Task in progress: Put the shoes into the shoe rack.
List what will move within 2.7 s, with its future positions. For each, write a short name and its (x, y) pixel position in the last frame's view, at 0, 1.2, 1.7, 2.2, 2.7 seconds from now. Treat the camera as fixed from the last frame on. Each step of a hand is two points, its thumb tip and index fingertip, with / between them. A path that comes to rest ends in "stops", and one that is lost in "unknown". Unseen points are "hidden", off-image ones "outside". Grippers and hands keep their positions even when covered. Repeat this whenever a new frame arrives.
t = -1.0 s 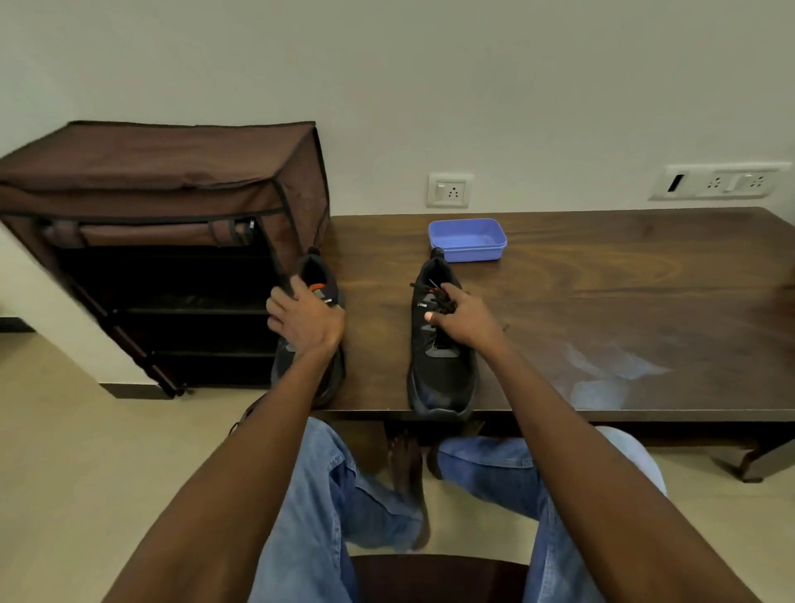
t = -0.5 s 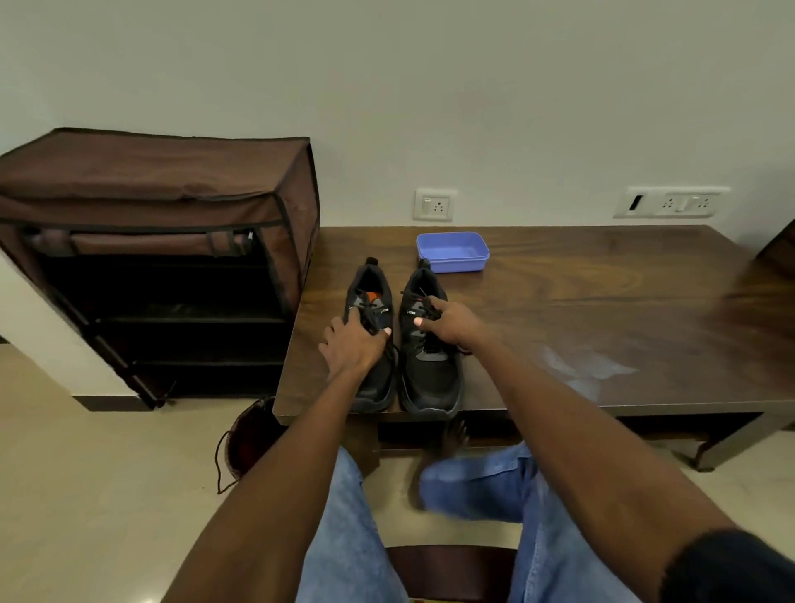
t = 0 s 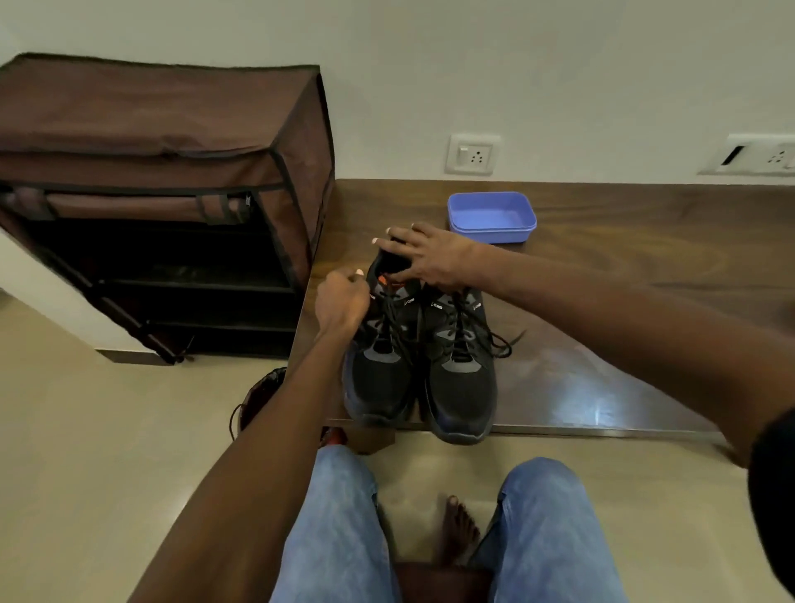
black sneaker with orange insole: (384, 342) (482, 309) (397, 287) (158, 305) (204, 267)
black sneaker with orange insole: (457, 352) (399, 329) (335, 319) (141, 334) (171, 291)
left hand: (354, 275)/(363, 288) (428, 394)/(408, 403) (326, 363)/(310, 373) (52, 367)/(62, 376) (139, 293)/(146, 295)
right hand: (426, 275)/(386, 271) (468, 393)/(487, 396) (383, 340)/(386, 357) (108, 355)/(126, 380) (181, 289)/(195, 301)

